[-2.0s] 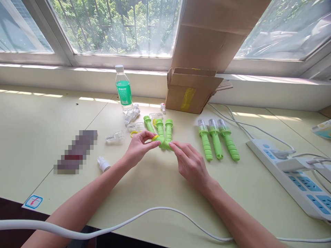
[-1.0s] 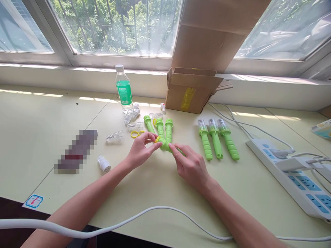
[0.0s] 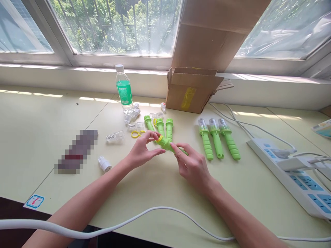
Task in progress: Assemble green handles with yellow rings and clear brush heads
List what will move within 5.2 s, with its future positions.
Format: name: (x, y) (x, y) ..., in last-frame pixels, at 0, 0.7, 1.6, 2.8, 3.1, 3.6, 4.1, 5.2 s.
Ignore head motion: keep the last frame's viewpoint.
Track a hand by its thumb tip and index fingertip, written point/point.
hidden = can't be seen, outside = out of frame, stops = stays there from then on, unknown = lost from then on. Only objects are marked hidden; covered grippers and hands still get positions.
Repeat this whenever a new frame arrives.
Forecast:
green plastic handle: (172, 147) (172, 150) (172, 151) (172, 152) (172, 154) (173, 155) stops
right hand: (181, 155)/(170, 145) (176, 157)/(169, 146) (173, 158)/(170, 147) (173, 156)/(169, 147) (174, 156)/(169, 147) (174, 156)/(168, 148) (174, 155)/(168, 149) (172, 156)/(170, 153)

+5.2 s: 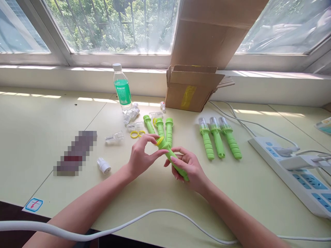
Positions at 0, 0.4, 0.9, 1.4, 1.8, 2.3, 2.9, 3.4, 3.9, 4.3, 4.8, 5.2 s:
green plastic handle: (173, 158) (173, 158) (172, 154) (173, 150) (172, 147) (172, 144) (172, 143) (172, 145) (172, 146) (175, 149) (170, 147) (171, 149)
yellow ring: (160, 141) (160, 141) (160, 142) (161, 139) (161, 136) (161, 135) (162, 134) (162, 134) (162, 136) (166, 136) (159, 137) (159, 138)
left hand: (167, 152)/(156, 145) (166, 152)/(156, 146) (167, 153)/(156, 147) (164, 150)/(158, 145) (162, 148)/(159, 142) (161, 145)/(159, 140) (161, 145)/(159, 139) (162, 145)/(159, 140) (163, 146)/(160, 141) (167, 145)/(163, 140) (163, 148)/(157, 143) (165, 152)/(157, 141)
right hand: (172, 156)/(170, 153) (171, 156)/(170, 154) (172, 159)/(169, 154) (174, 156)/(172, 148) (173, 152)/(171, 145) (173, 150)/(171, 143) (174, 150)/(171, 143) (174, 151)/(171, 143) (175, 153)/(172, 145) (173, 154)/(172, 145) (169, 154)/(167, 146) (169, 154)/(169, 147)

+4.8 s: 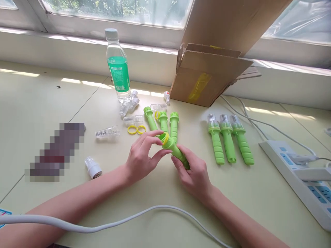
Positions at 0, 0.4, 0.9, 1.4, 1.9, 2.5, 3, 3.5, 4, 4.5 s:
green plastic handle: (176, 151) (176, 153) (176, 154) (177, 155) (176, 154) (175, 154) (176, 154) (176, 154) (178, 155) (180, 157)

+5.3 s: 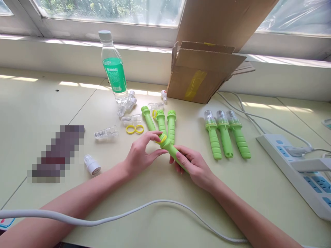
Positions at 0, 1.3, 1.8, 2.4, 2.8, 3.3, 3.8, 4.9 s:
right hand: (176, 153)/(170, 157) (175, 154)/(171, 158) (175, 156)/(171, 154) (179, 152)/(172, 163) (172, 159)/(172, 154) (176, 153)/(170, 161) (174, 157)/(171, 156) (174, 156)/(173, 165)

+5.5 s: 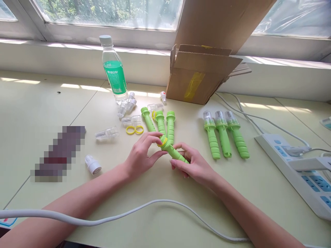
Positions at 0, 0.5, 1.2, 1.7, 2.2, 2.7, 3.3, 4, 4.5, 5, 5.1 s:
right hand: (171, 159)/(171, 154) (174, 154)/(174, 165) (173, 157)/(171, 153) (172, 158)/(169, 156) (174, 155)/(169, 157) (172, 157)/(171, 159) (172, 157)/(171, 156) (173, 156)/(172, 157) (170, 159)/(172, 155) (173, 154)/(171, 166) (174, 154)/(173, 165)

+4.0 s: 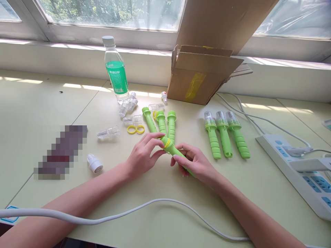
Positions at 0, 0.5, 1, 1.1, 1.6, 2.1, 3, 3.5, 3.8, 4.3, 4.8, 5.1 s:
right hand: (173, 156)/(172, 156) (171, 158)/(172, 154) (173, 154)/(171, 165) (174, 154)/(173, 165) (171, 157)/(170, 157) (171, 159)/(171, 155) (172, 158)/(172, 157) (171, 159)/(172, 155) (174, 154)/(172, 162) (171, 158)/(171, 157) (171, 159)/(174, 155) (174, 155)/(170, 160)

